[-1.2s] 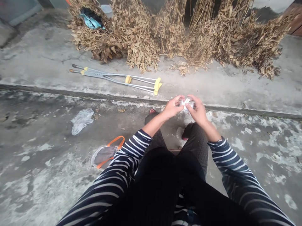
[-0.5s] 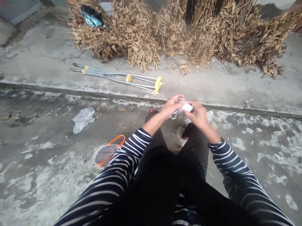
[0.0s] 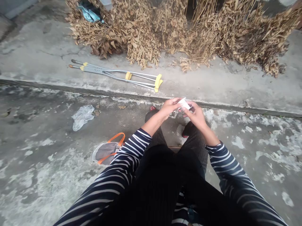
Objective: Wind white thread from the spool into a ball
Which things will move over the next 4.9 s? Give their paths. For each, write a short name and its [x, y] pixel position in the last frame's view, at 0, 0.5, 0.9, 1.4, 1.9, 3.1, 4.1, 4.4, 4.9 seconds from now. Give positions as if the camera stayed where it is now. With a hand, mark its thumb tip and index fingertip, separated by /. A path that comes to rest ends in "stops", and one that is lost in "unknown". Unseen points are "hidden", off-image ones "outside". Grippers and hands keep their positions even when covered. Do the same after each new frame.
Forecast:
white thread spool: [185, 105] [183, 113] [184, 112] [186, 111] [186, 110] [189, 113] [188, 116] [188, 115] [185, 110]
small bundle of white thread: [174, 114] [170, 119] [171, 119] [173, 118] [174, 117] [177, 120] hidden hidden [175, 117]
left hand: [184, 105]/[185, 99] [182, 110]/[187, 105] [183, 110]/[187, 105] [186, 109]/[187, 104] [187, 107]/[186, 102] [188, 115]/[184, 118] [185, 118]/[189, 108] [187, 116]/[188, 105] [185, 111]/[182, 101]
right hand: [182, 107]/[183, 104] [185, 112]/[188, 111] [187, 109]/[188, 111] [187, 106]/[190, 108] [183, 117]/[186, 105] [194, 111]/[188, 114] [194, 112]/[182, 115] [193, 111]/[181, 115] [180, 117]/[187, 106]

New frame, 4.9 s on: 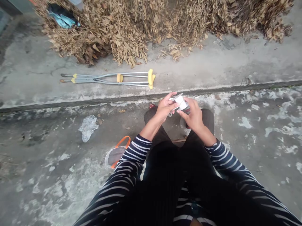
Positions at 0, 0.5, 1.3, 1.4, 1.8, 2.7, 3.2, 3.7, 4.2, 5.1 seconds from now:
white thread spool: [181, 102] [179, 102] [178, 106] [176, 108] [181, 118] [181, 116] [185, 102] [189, 90] [190, 90] [183, 103]
small bundle of white thread: [172, 112] hidden hidden hidden hidden hidden hidden hidden [185, 107] [164, 102]
left hand: [181, 103]/[177, 93] [179, 104]/[174, 95] [178, 106]/[178, 99] [177, 108]/[179, 100] [181, 118]/[187, 106] [181, 107]/[186, 115] [183, 104]/[183, 102] [191, 95]/[189, 102] [188, 108]/[189, 111] [176, 74]/[178, 90]
right hand: [177, 111]/[182, 98] [177, 107]/[179, 102] [184, 103]/[177, 112] [184, 106]/[181, 105] [185, 120]/[172, 111] [180, 123]/[178, 112] [183, 108]/[188, 101] [184, 95]/[190, 88] [186, 93]/[191, 88] [183, 108]/[183, 104]

